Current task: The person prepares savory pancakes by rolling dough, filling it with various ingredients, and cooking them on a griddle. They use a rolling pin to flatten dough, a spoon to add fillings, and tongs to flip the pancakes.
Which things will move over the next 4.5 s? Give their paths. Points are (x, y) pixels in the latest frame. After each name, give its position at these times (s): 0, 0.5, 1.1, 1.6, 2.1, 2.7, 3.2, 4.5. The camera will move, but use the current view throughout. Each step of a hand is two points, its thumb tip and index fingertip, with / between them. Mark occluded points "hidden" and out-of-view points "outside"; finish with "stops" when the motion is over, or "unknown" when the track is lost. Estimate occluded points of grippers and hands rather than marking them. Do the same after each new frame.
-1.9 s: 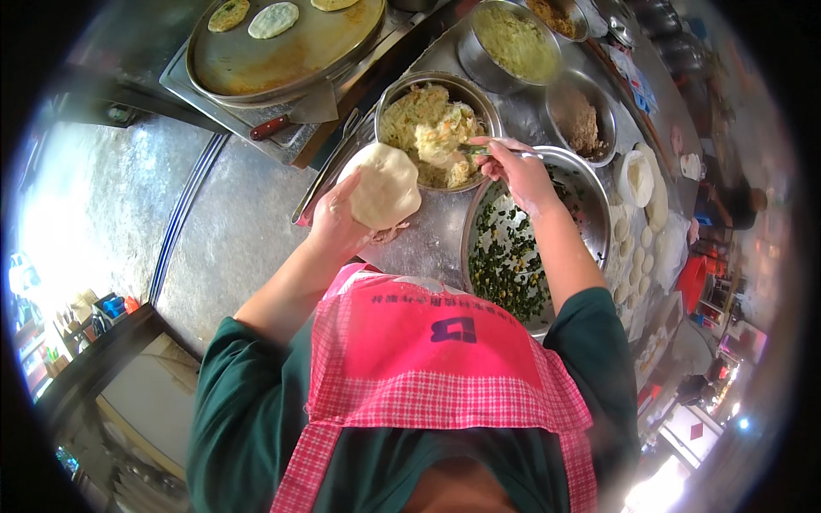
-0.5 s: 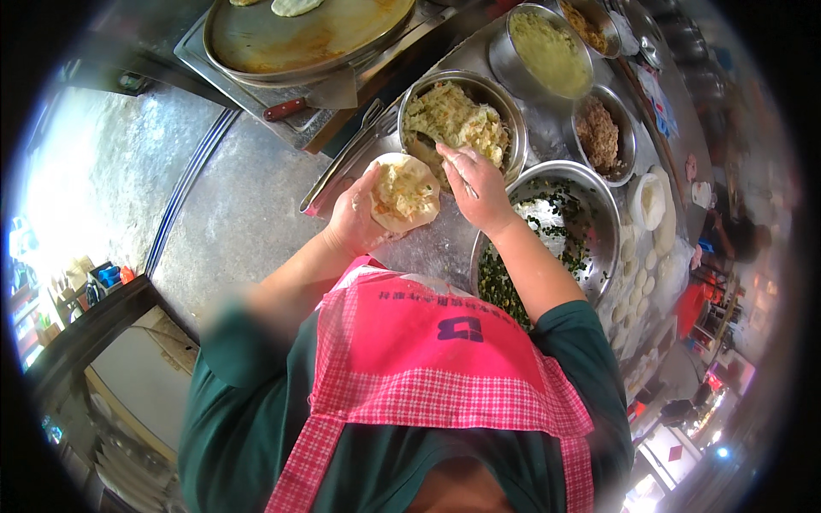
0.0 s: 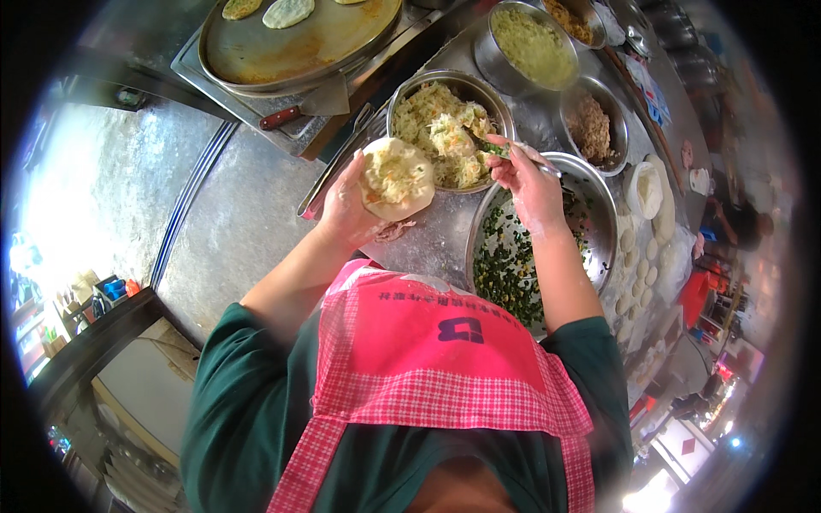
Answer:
round dough wrapper / stuffed pancake: (395, 178) (419, 166) (407, 151) (436, 158) (513, 240) (495, 232) (477, 241) (453, 266)
metal spoon: (503, 150) (474, 162) hidden hidden hidden hidden (473, 169) (473, 169)
left hand: (359, 152)/(397, 151) (381, 138)/(424, 134) (382, 119)/(426, 120) (407, 134)/(425, 120) (520, 239)/(542, 204) (456, 236)/(458, 232) (449, 232)/(443, 218) (425, 258)/(435, 257)
right hand: (513, 149)/(491, 141) (474, 195)/(476, 163) (407, 203)/(415, 135) (471, 133)/(432, 113) (532, 201)/(513, 175) (529, 196)/(495, 187) (507, 201)/(475, 196) (486, 231)/(435, 220)

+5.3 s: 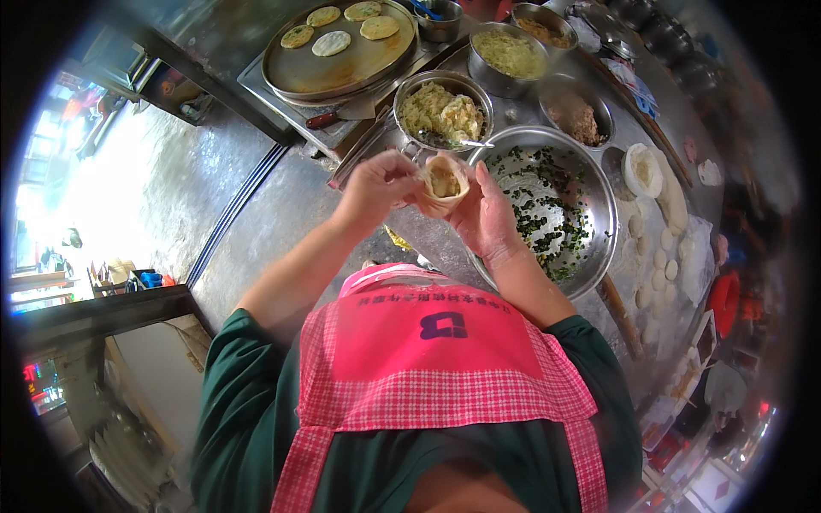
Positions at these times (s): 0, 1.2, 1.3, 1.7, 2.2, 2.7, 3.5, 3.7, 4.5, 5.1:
round dough wrapper / stuffed pancake: (443, 183) (463, 212) (463, 211) (439, 212) (293, 183) (264, 136) (284, 58) (279, 57) (264, 75) (261, 71)
slotted metal tongs: (358, 153) (358, 153) (358, 153) (358, 153) (358, 153) hidden hidden hidden hidden (391, 113)
left hand: (421, 184)/(425, 175) (450, 204)/(450, 198) (449, 203)/(448, 197) (420, 209)/(423, 199) (282, 190)/(278, 181) (249, 145)/(253, 136) (271, 59)/(299, 51) (274, 51)/(292, 52) (260, 74)/(275, 70) (257, 64)/(275, 67)
right hand: (479, 163)/(438, 158) (494, 179)/(449, 184) (497, 178)/(450, 183) (458, 169)/(416, 181) (303, 146)/(278, 166) (283, 107)/(262, 123) (371, 90)/(371, 95) (397, 167)/(415, 174) (376, 190)/(398, 187) (358, 123)/(380, 114)

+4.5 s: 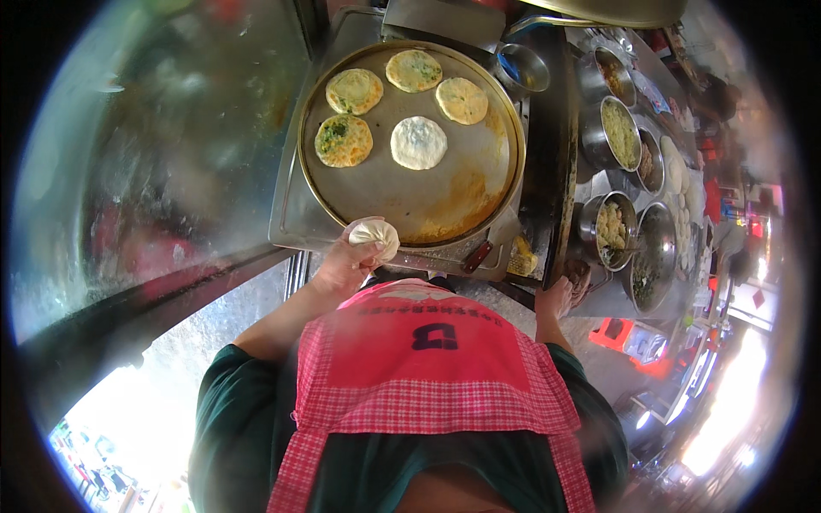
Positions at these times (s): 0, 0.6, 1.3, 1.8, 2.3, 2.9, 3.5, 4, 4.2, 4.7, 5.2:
round dough wrapper / stuffed pancake: (373, 240) (381, 243) (423, 250) (421, 251) (406, 251) (410, 248) (413, 165) (414, 162) (416, 169) (416, 174) (418, 178)
slotted metal tongs: hidden (564, 237) (450, 148) (441, 143) (432, 142) (468, 187) (487, 188) (495, 208) (510, 215) (544, 244) (548, 281)
round stuffed pancake: (418, 142) (418, 142) (412, 124) (416, 119) (418, 125) (471, 161) (494, 151) stops
left hand: (377, 245)/(377, 221) (376, 239)/(388, 223) (401, 249)/(411, 232) (398, 246)/(412, 234) (385, 248)/(399, 235) (389, 242)/(404, 232) (414, 178)/(412, 158) (423, 174)/(417, 143) (425, 182)/(416, 149) (424, 187)/(422, 156) (430, 188)/(426, 158)
right hand: (540, 289)/(560, 280) (547, 261)/(560, 244) (451, 158)/(446, 149) (461, 166)/(452, 140) (432, 147)/(427, 149) (486, 211)/(482, 185) (494, 218)/(491, 197) (502, 240)/(501, 219) (515, 248)/(515, 228) (543, 273)/(550, 255) (541, 303)/(561, 287)

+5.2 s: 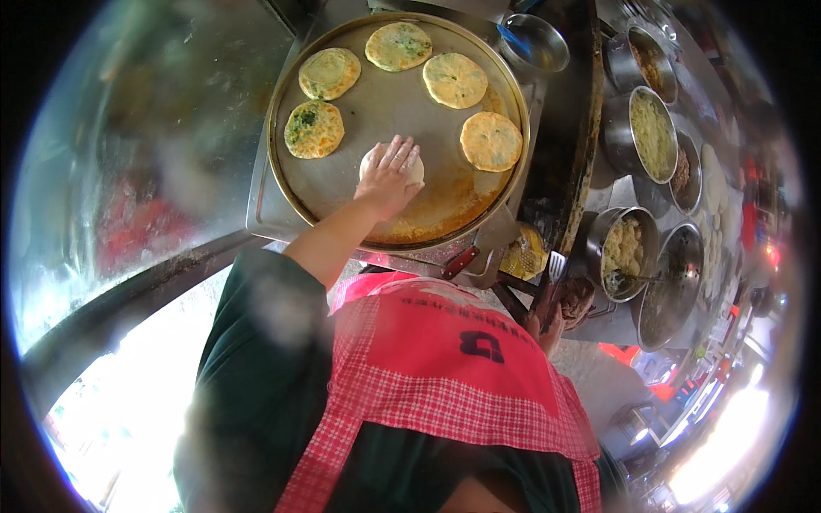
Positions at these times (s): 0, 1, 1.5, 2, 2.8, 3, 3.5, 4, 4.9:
round dough wrapper / stuffed pancake: (391, 172) (398, 184) (402, 177) (406, 176) (410, 176) (409, 177) (341, 186) stops
left hand: (414, 180)/(412, 146) (401, 194)/(404, 157) (417, 192)/(423, 155) (423, 181)/(409, 147) (424, 192)/(412, 152) (403, 203)/(401, 166) (338, 272)/(345, 260) (420, 303)/(428, 297) (668, 326)/(675, 324)
right hand: (534, 317)/(560, 303) (536, 280)/(554, 258) (527, 269)/(539, 245) (524, 260)/(530, 234) (433, 224)/(436, 184) (416, 222)/(414, 180) (346, 224)/(342, 186) (452, 310)/(468, 282) (593, 395)/(597, 388)

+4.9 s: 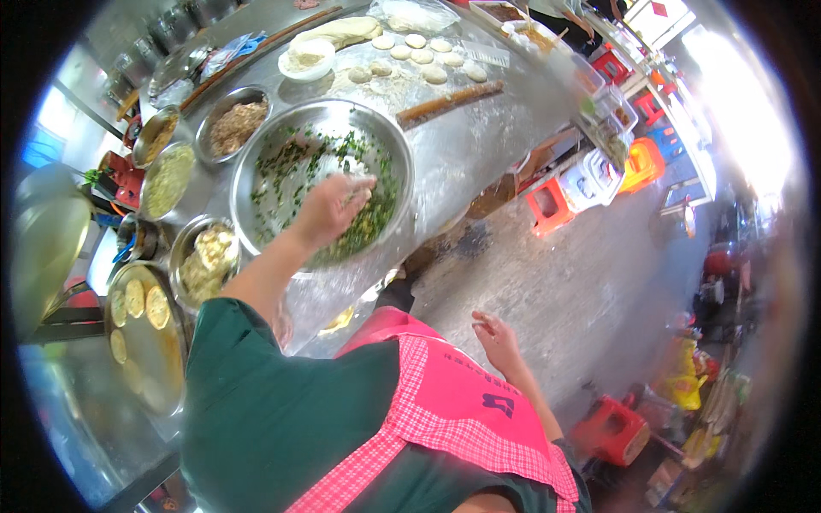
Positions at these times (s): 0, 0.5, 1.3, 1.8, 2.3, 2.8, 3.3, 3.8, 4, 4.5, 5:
round piece of dough: (359, 74) (360, 73) (408, 88) (410, 91) (426, 109) (455, 124) (459, 129) (460, 132) (459, 138) (460, 137) (447, 135)
wooden rolling pin: (449, 103) (449, 103) (461, 97) (465, 126) (499, 136) (501, 136) (486, 123) (483, 125) (496, 134) (482, 125) (482, 129)
left hand: (364, 198)/(370, 183) (367, 85)/(353, 83) (405, 109)/(393, 100) (413, 102)/(392, 86) (418, 124)/(402, 124) (450, 139)/(447, 144) (461, 155)/(449, 156) (450, 150)/(440, 157) (451, 153)/(446, 161) (455, 160)/(450, 164) (438, 147)/(433, 152)
right hand: (477, 329)/(477, 316) (490, 223)/(484, 217) (464, 116)/(453, 102) (457, 140)/(445, 132) (494, 153)/(482, 144) (480, 147)/(464, 130) (462, 133)/(450, 114) (459, 135)/(447, 117) (478, 146)/(464, 129) (460, 139)/(447, 121) (459, 142)/(446, 125)

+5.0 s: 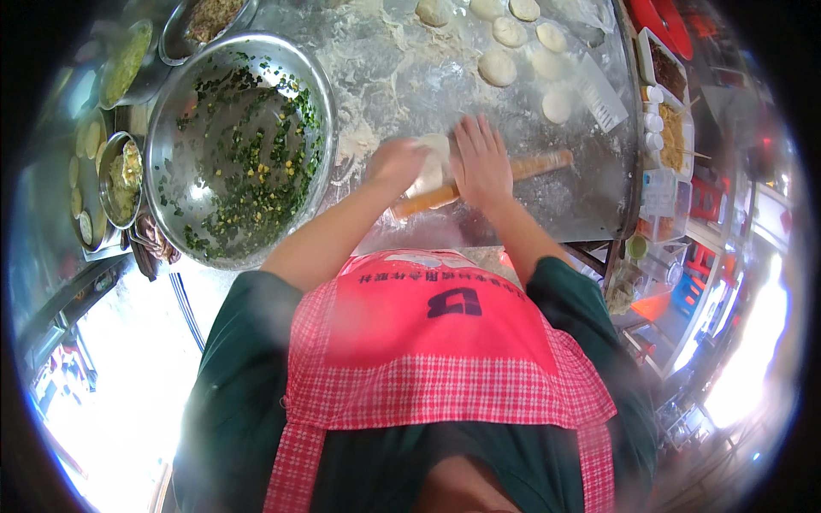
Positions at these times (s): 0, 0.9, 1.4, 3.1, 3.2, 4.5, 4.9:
metal spoon: hidden hidden hidden (134, 166) (132, 158) (122, 190) (128, 196)
round piece of dough: (425, 167) (411, 178) (445, 168) (151, 284) (149, 284) (133, 262) (132, 243)
wooden rolling pin: (488, 182) (491, 207) (495, 198) (395, 118) stops
left hand: (425, 155)/(419, 152) (390, 159)/(390, 157) (458, 155)/(451, 151) (131, 289)/(142, 264) (129, 287)/(140, 262) (118, 256)/(128, 238) (115, 240)/(125, 222)
right hand: (455, 167)/(460, 135) (464, 205)/(470, 168) (482, 196)/(484, 166) (135, 166)/(137, 158) (135, 157)/(134, 150) (131, 196)/(117, 194) (141, 204)/(132, 199)

